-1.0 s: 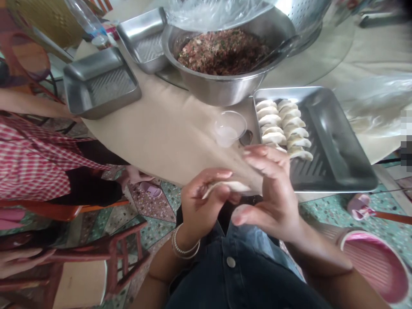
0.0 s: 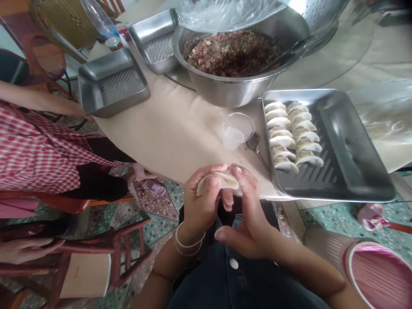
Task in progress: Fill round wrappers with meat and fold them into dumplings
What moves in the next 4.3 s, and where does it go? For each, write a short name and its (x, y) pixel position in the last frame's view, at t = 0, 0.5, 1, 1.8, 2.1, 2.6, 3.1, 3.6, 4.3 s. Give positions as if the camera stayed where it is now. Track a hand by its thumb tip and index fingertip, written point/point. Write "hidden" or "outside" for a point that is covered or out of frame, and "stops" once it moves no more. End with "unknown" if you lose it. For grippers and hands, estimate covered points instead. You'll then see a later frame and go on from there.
folded dumpling: (219, 181) (223, 186) (238, 198) (239, 209) (308, 168) (302, 180) (291, 176) stops
left hand: (215, 176)/(226, 169) (227, 185)/(228, 175) (225, 179)/(248, 172) (236, 189)/(264, 189) (235, 183)/(262, 176) (214, 175)/(231, 169) (211, 168)/(221, 161) (209, 158)/(214, 153) (213, 157)/(215, 154)
right hand: (215, 234)/(237, 170) (229, 216)/(236, 175) (249, 193)/(242, 189) (252, 212)/(241, 209) (310, 174)/(311, 166) (310, 178)/(306, 179) (297, 168)/(290, 166) outside (377, 90)/(376, 92)

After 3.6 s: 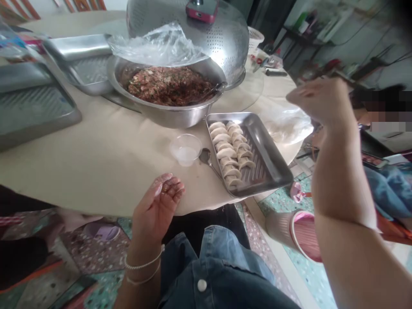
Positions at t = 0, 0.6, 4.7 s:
left hand: (164, 183)/(169, 177) (168, 182)/(170, 177) (174, 186)/(179, 177)
right hand: (287, 98)/(286, 96) (271, 115)/(271, 116) (295, 77)/(291, 77)

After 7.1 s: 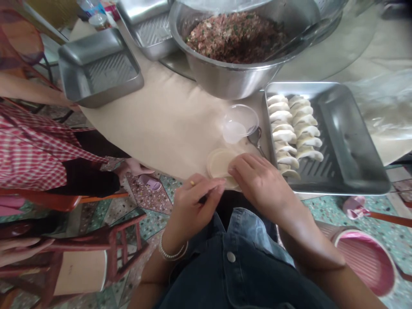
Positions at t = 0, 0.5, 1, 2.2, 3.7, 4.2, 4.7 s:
round dumpling wrapper: hidden (222, 158) (219, 169) (239, 183) (245, 154) (241, 160) (237, 161)
long metal spoon: (296, 39) (296, 39) (296, 39) (268, 14) (322, 139) (306, 178) (308, 194)
left hand: (218, 188)/(224, 181) (210, 168)/(228, 163) (205, 159)/(221, 151) (223, 168)/(238, 158) (216, 134)/(252, 124) (218, 145)/(249, 136) (217, 146)/(241, 132)
right hand: (233, 172)/(233, 176) (234, 167)/(227, 161) (314, 77)/(326, 37) outside/(273, 21) (391, 140)/(379, 136) (350, 234)/(364, 234) (365, 251)/(391, 248)

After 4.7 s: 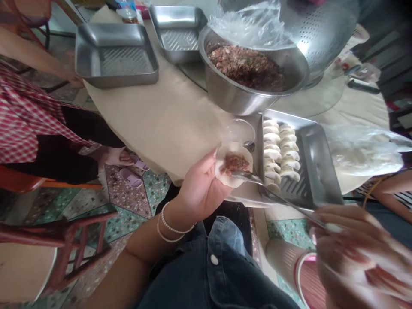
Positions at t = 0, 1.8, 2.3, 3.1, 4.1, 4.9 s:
round dumpling wrapper: (234, 165) (233, 179) (214, 166) (221, 166) (222, 170) (225, 168)
long metal spoon: (286, 202) (296, 77) (300, 78) stops
left hand: (219, 148)/(241, 141) (217, 164)/(237, 157) (199, 154)/(216, 144) (202, 154)/(224, 145) (202, 153)/(229, 148) (200, 151)/(239, 146)
right hand: (323, 251)/(340, 240) (332, 50)/(318, 67) (233, 156)/(232, 129) (243, 185)/(247, 149) (249, 160)/(230, 137) (234, 253)/(218, 196)

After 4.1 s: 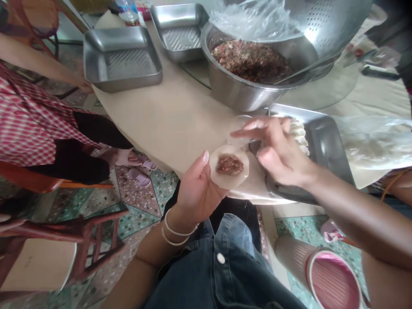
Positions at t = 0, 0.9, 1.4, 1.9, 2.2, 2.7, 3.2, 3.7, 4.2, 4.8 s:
round dumpling wrapper: (229, 167) (232, 165) (239, 171) (246, 174) (243, 174) (249, 176) (242, 179) (244, 169) (249, 166) (259, 170)
left hand: (208, 151)/(236, 145) (207, 149)/(246, 143) (209, 151)/(249, 148) (218, 153)/(255, 152) (221, 152)/(255, 152) (225, 156)/(258, 154) (226, 156)/(259, 151) (224, 159)/(258, 151) (240, 171)/(237, 143) (263, 189)/(259, 150)
right hand: (257, 156)/(236, 133) (245, 248)/(227, 193) (263, 247)/(251, 216) unknown

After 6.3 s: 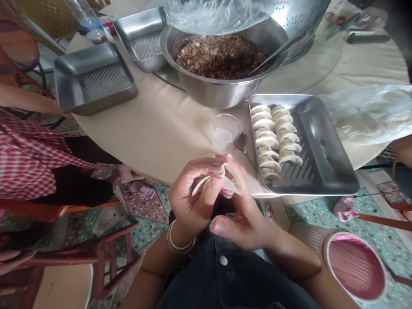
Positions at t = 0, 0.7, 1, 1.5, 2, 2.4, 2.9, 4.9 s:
round dumpling wrapper: (220, 179) (210, 175) (218, 180) (230, 198) (228, 200) (223, 208) (246, 208) (288, 160)
left hand: (217, 177)/(220, 174) (205, 170)/(216, 172) (211, 176)/(219, 165) (216, 173)/(240, 164) (221, 179)/(244, 173) (226, 176)/(257, 181) (226, 176)/(262, 180) (202, 175)/(208, 166)
right hand: (209, 233)/(226, 159) (205, 240)/(229, 163) (224, 212)/(225, 164) (243, 190)/(235, 185) (236, 205)/(237, 184) (236, 206)/(232, 202) (261, 203)/(253, 196) (276, 159)/(277, 158)

